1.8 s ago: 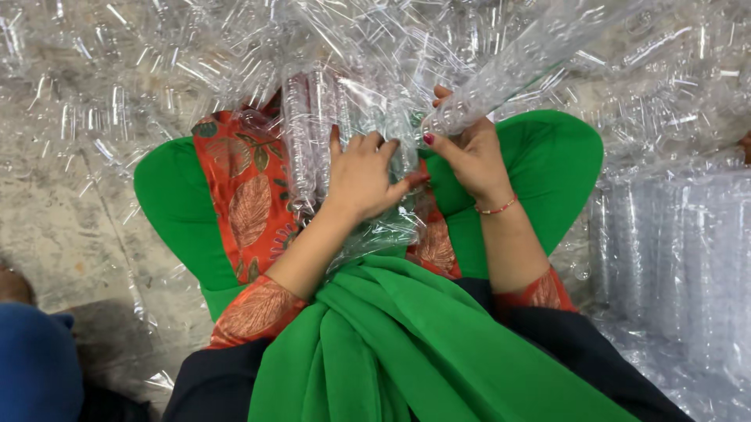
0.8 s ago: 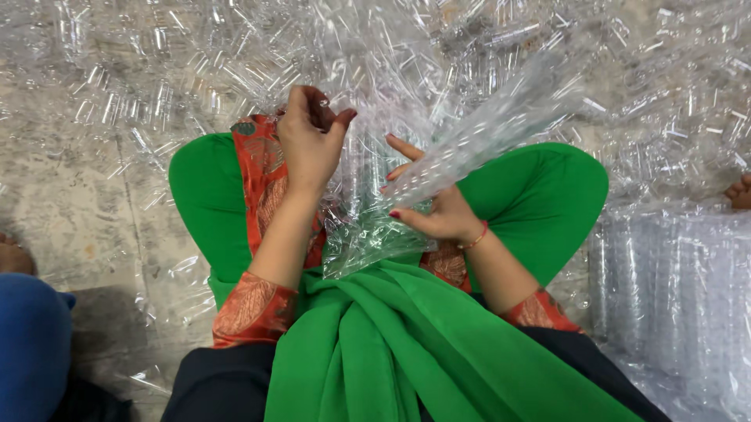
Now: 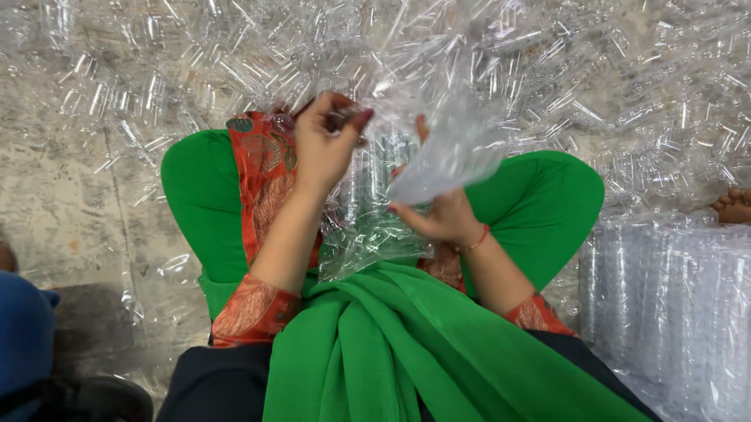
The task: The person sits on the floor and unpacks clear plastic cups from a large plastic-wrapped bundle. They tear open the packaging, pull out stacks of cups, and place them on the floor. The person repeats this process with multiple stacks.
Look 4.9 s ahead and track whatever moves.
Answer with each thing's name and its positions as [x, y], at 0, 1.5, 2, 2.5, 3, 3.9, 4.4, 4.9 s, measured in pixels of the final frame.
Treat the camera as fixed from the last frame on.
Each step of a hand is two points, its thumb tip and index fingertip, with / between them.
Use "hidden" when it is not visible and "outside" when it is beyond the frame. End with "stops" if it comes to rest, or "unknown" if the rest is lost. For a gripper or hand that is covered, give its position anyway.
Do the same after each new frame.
clear plastic bag of cup stacks: [373, 176] [368, 176] [366, 170] [370, 164] [365, 172] [360, 176] [344, 196] [362, 175]
long stack of clear plastic cups: [452, 152] [508, 189] [495, 152] [347, 113] [339, 91] [373, 132] hidden hidden
left hand: [365, 114]/[356, 111] [315, 146]/[334, 127] [323, 82]/[296, 55] [268, 28]/outside [356, 198]/[349, 169] [342, 254]/[348, 247] [285, 276]/[291, 264] [378, 179]/[374, 136]
right hand: [393, 208]/[397, 180] [408, 231]/[408, 200] [415, 217]/[418, 193] [380, 243]/[376, 217] [390, 160]/[375, 152] [391, 192]/[398, 152] [383, 185]/[374, 152] [386, 181]/[379, 160]

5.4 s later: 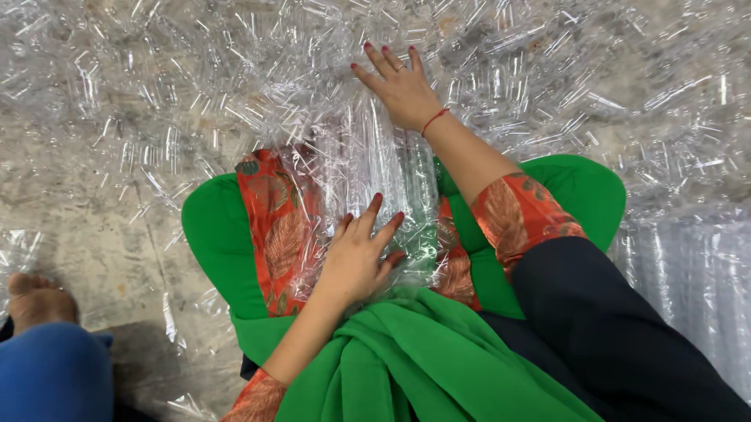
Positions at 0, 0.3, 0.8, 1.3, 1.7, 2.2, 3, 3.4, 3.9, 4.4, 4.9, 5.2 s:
clear plastic bag of cup stacks: [370, 188] [370, 190] [379, 212] stops
black head strap with phone: hidden hidden hidden hidden hidden hidden [221, 273] [221, 273] [221, 273] [261, 258] [270, 258] [203, 281]
left hand: [400, 253]/[398, 211] [381, 212]/[370, 180] [388, 152]/[375, 111] [392, 151]/[394, 122] [350, 126]/[373, 119] [390, 143]/[391, 107] [425, 171]/[386, 127] [265, 255]/[248, 227] [246, 229]/[193, 184] [249, 243]/[212, 197] [249, 246]/[246, 209] [135, 277]/[120, 250]
right hand: [395, 93]/[360, 60] [397, 75]/[401, 46] [423, 116]/[411, 126] [424, 124]/[413, 132] [466, 116]/[460, 96] [436, 93]/[443, 91] [391, 147]/[417, 79] [393, 130]/[428, 68] [393, 131]/[432, 65] [393, 128]/[436, 66] [446, 94]/[484, 41] [422, 111]/[443, 60]

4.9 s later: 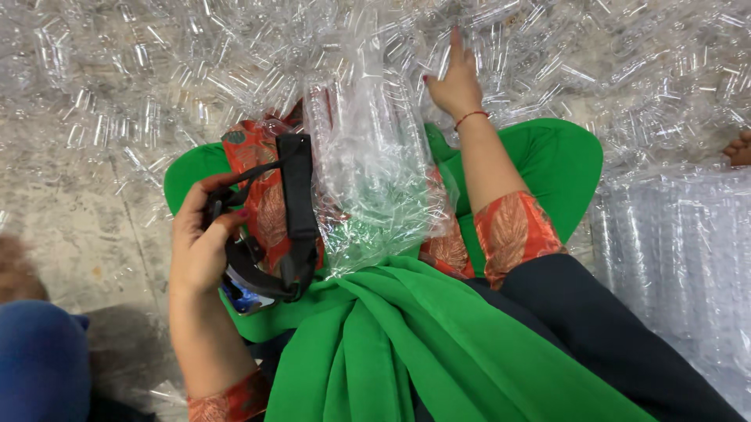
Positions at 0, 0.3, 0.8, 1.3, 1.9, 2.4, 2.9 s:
clear plastic bag of cup stacks: [373, 170] [373, 170] [373, 170] [373, 170] [368, 154] [368, 159] [366, 166]
black head strap with phone: [258, 229] [189, 249] [169, 83] [381, 91] outside hidden hidden
left hand: [236, 219]/[231, 182] [115, 246]/[98, 218] [73, 67]/outside [446, 43]/[411, 16] [392, 167]/[380, 130] [398, 171]/[388, 136] [398, 170]/[388, 135]
right hand: [427, 75]/[462, 22] [406, 86]/[424, 34] [400, 161]/[395, 132] [432, 145]/[436, 120] outside [748, 112]/outside [733, 115]/outside

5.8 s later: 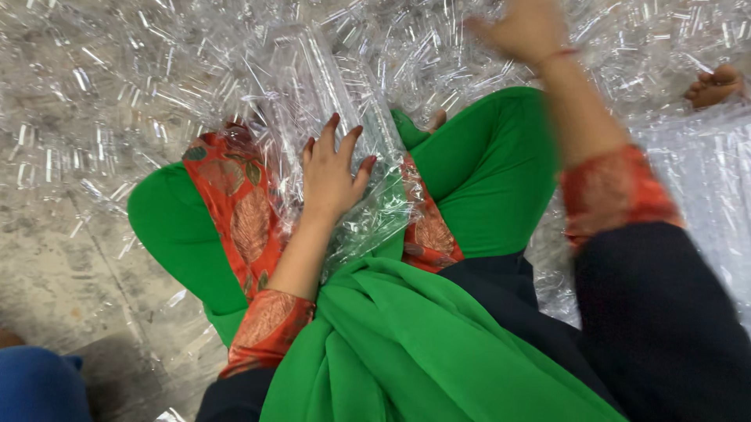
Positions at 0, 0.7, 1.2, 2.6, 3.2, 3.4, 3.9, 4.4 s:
long stack of clear plastic cups: hidden hidden [384, 128] [338, 142] [328, 137] [331, 139] [330, 142] [338, 152]
left hand: [371, 160]/[357, 127] [345, 151]/[339, 132] [371, 131]/[376, 105] [343, 128]/[341, 93] [327, 132]/[317, 86] [329, 132]/[315, 89] [324, 124]/[317, 90] [341, 132]/[324, 90]
right hand: [466, 30]/outside [393, 67]/[413, 24] [401, 83]/[392, 67] [395, 75]/[406, 70] [371, 94]/[350, 63] [365, 100]/[343, 90] [366, 138]/[336, 92] [350, 126]/[328, 102]

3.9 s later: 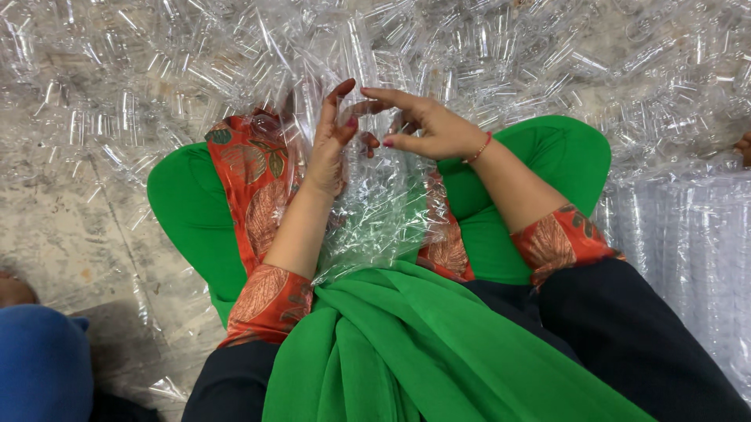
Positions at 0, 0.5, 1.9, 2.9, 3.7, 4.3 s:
long stack of clear plastic cups: [356, 141] [363, 152] [368, 142] [378, 144] [381, 129] [384, 124]
left hand: [353, 123]/[350, 84] [369, 132]/[357, 85] [367, 135]/[365, 91] [375, 150]/[375, 100] stops
right hand: [393, 142]/[370, 90] [379, 127]/[360, 99] [402, 52]/[378, 35] [435, 95]/[419, 56] [423, 67]/[410, 58] [458, 62]/[481, 17]

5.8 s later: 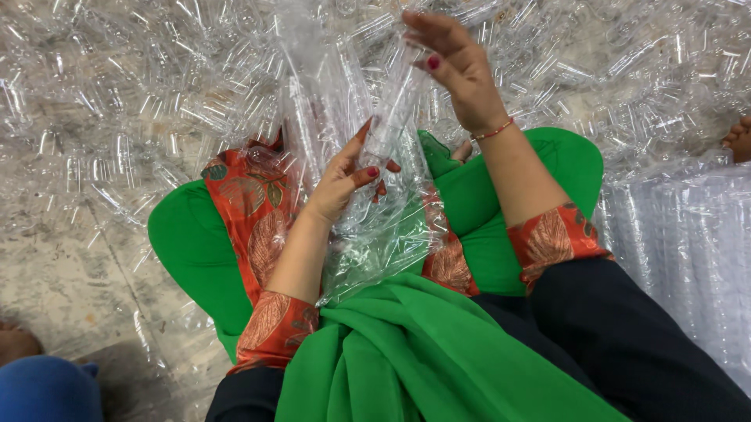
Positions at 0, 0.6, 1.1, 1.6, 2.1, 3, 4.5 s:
clear plastic bag of cup stacks: [364, 185] [364, 185] [355, 181] [352, 191] [365, 188] [368, 169] [347, 180]
long stack of clear plastic cups: [393, 117] [381, 121] [525, 167] [367, 196] [528, 156] [387, 154] [362, 150]
left hand: [376, 172]/[371, 119] [367, 155]/[351, 99] [300, 255]/[300, 211] [314, 227]/[319, 225] [337, 226]/[361, 201] [403, 263]/[428, 228] [312, 293]/[306, 251]
right hand: [431, 60]/[423, 18] [389, 194]/[386, 148] [502, 241]/[484, 200] [425, 263]/[399, 227] [506, 242]/[479, 195] [436, 215]/[423, 196] [380, 287]/[382, 260]

